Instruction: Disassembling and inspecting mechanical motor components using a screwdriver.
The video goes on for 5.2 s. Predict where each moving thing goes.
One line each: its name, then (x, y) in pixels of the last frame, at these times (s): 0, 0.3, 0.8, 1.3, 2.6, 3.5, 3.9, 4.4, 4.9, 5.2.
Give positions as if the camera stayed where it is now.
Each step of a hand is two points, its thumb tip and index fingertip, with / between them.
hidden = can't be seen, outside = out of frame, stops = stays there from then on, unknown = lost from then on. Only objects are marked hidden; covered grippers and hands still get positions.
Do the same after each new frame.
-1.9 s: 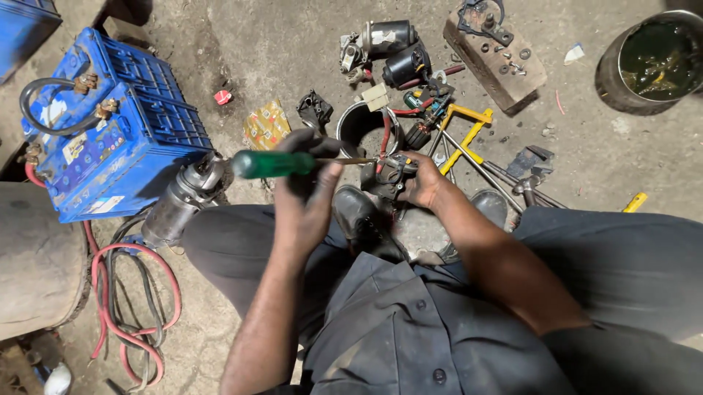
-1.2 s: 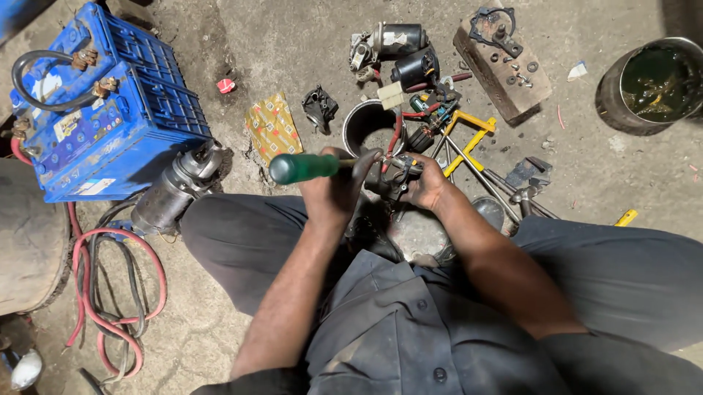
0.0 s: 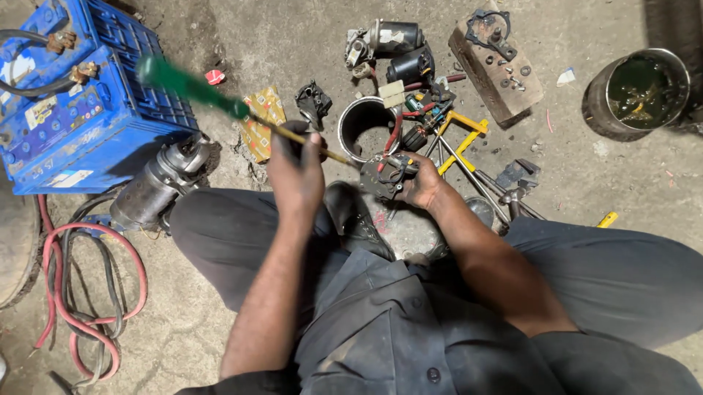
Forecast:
green-handled screwdriver: (244, 112) (315, 154) (326, 141) stops
metal gearbox housing with white gear: (389, 179) (383, 182) (379, 177) (380, 184) (373, 179) (381, 180) hidden hidden hidden hidden
gearbox cover plate with red cable: (380, 177) (374, 180) (369, 177) (371, 183) (367, 172) (349, 142) (325, 157) (322, 157) (320, 144) (324, 150)
left hand: (319, 134)/(310, 128) (343, 168)/(335, 169) (286, 158)/(286, 160) (264, 152)/(274, 155) (347, 172)/(356, 160) (438, 126)/(435, 122) (443, 115)/(434, 116) (436, 121)/(433, 126) (478, 96)/(474, 89) (481, 94)/(490, 92)
right hand: (402, 152)/(384, 158) (398, 153)/(378, 159) (392, 152)/(376, 156) (396, 161)/(381, 164) (382, 155)/(364, 161) (379, 149)/(361, 155) (395, 158)/(368, 170) (383, 161)/(360, 173) (371, 167)/(351, 178) (367, 165)/(350, 178)

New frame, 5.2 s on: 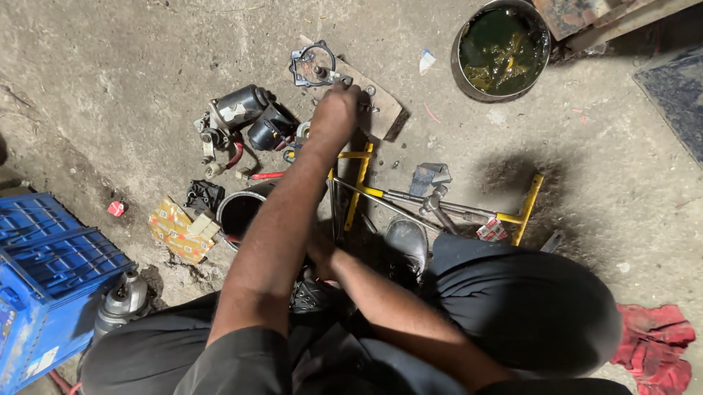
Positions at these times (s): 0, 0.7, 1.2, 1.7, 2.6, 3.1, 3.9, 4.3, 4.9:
metal gearbox housing with white gear: hidden (297, 252) (273, 263) (222, 273) (219, 263) (169, 296) (126, 309) (117, 312) (138, 309)
gearbox cover plate with red cable: (233, 240) (244, 254) (253, 266) (201, 278) (199, 248) (146, 281) (107, 302) (103, 305) (117, 302)
left hand: (353, 105)/(360, 96) (259, 216)/(245, 195) (269, 277)/(200, 269) (182, 274)/(206, 248) (207, 272)/(214, 232) (172, 314)/(151, 267) (123, 323)/(124, 276) (115, 326)/(118, 277) (141, 323)/(130, 277)
right hand: (285, 228)/(280, 243) (293, 224)/(280, 237) (276, 232)/(267, 245) (262, 166)/(260, 179) (357, 34)/(356, 28) (361, 86)/(361, 77) (216, 191)/(214, 192) (255, 174)/(259, 173) (219, 136)/(210, 127)

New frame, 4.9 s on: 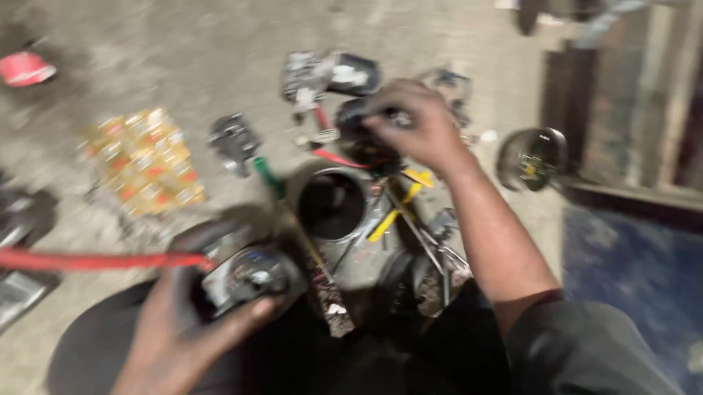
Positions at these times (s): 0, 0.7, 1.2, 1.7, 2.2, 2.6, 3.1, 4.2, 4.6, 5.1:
metal gearbox housing with white gear: (252, 281) (321, 263) (456, 279) (458, 275) (447, 262) (445, 252) (450, 247) (444, 250) (429, 243) (443, 239)
gearbox cover plate with red cable: (214, 261) (291, 236) (448, 255) (451, 262) (431, 256) (428, 246) (430, 239) (423, 235) (433, 246) (394, 214)
left hand: (266, 304)/(233, 232) (336, 284)/(301, 213) (465, 308)/(459, 214) (462, 317)/(468, 218) (433, 292)/(444, 220) (433, 285)/(442, 228) (441, 273)/(453, 224) (432, 266)/(446, 242) (434, 249)/(437, 228) (393, 176)/(398, 165)
right hand: (378, 125)/(379, 112) (490, 154)/(494, 148) (521, 253)/(464, 199) (476, 247)/(440, 229) (475, 229)/(432, 227) (466, 225)/(428, 218) (441, 267)/(423, 215) (421, 261)/(421, 217) (410, 270)/(421, 219) (457, 262)/(444, 214)

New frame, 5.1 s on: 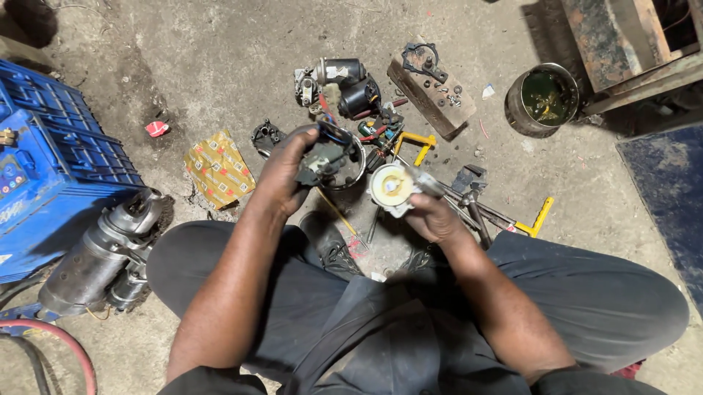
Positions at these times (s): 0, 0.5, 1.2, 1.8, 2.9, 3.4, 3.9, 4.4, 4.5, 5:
metal gearbox housing with white gear: (395, 188) (414, 176) (407, 180) (405, 193) (399, 190) (397, 192) (397, 202) (405, 192) (405, 188) (415, 186)
gearbox cover plate with red cable: (324, 160) (273, 125) (242, 87) (260, 105) (258, 115) stops
black wiper motor with silver gearbox: (332, 75) (332, 75) (332, 75) (332, 75) (334, 96) (334, 65) stops
left hand: (315, 133)/(328, 130) (249, 97)/(275, 94) (218, 74)/(239, 56) (237, 96)/(248, 85) (307, 115)/(307, 82) (283, 72)/(280, 71) (294, 118)/(295, 119) (434, 98)/(433, 93) (447, 101)/(446, 97) (353, 23)/outside
right hand: (407, 201)/(396, 169) (443, 181)/(408, 156) (432, 183)/(403, 163) (426, 192)/(406, 180) (418, 191)/(400, 181) (416, 191)/(403, 180) (408, 206)/(396, 201) (420, 191)/(400, 181) (422, 190)/(403, 180) (434, 185)/(410, 177)

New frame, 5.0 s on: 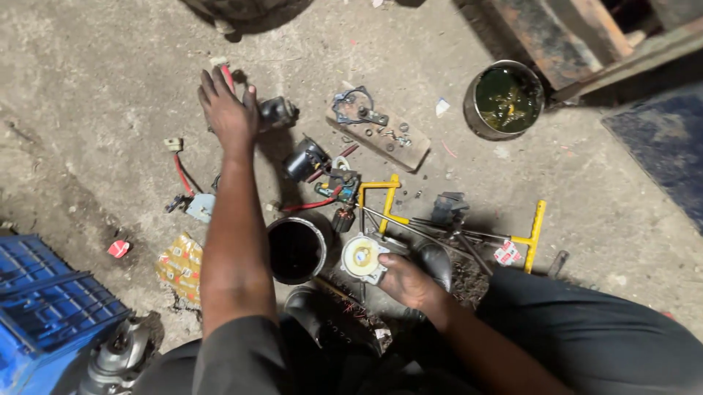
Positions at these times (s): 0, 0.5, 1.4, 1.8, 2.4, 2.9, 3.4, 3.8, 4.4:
metal gearbox housing with white gear: (364, 258) (362, 260) (340, 290) (340, 298) (334, 304) (332, 302) (338, 299) (348, 315) (351, 315)
black wiper motor with silver gearbox: (263, 114) (262, 135) (253, 138) stops
left hand: (254, 92)/(222, 71) (255, 167)/(250, 162) (351, 330)/(307, 265) (353, 337)/(306, 291) (347, 347)/(319, 318) (347, 345)/(314, 301) (347, 353)/(314, 323) (346, 378)/(321, 334) (325, 369)/(326, 341)
right hand: (380, 257)/(357, 244) (385, 258)/(354, 244) (349, 304)/(331, 263) (371, 296)/(341, 266) (367, 285)/(337, 271) (372, 292)/(333, 265) (372, 273)/(342, 259) (395, 290)/(349, 263) (381, 283)/(341, 261)

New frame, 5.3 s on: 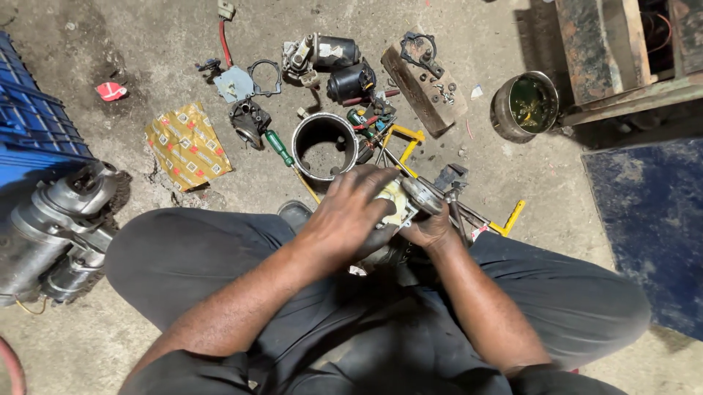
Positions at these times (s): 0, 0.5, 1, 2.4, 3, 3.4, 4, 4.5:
metal gearbox housing with white gear: (402, 202) (393, 202) (393, 204) (398, 207) (396, 205) (400, 200) (397, 199) (384, 190)
left hand: (388, 232)/(386, 205) (367, 179)/(381, 174) (368, 183)/(379, 180) (395, 209)/(376, 190) (375, 191)/(376, 177) (379, 195)/(380, 164) (393, 239)/(387, 168) (387, 230)/(389, 146)
right hand: (430, 196)/(394, 180) (431, 195)/(392, 177) (430, 199)/(395, 178) (423, 197)/(386, 181) (441, 203)/(389, 179) (433, 187)/(397, 174) (443, 198)/(397, 174) (406, 192)/(379, 173)

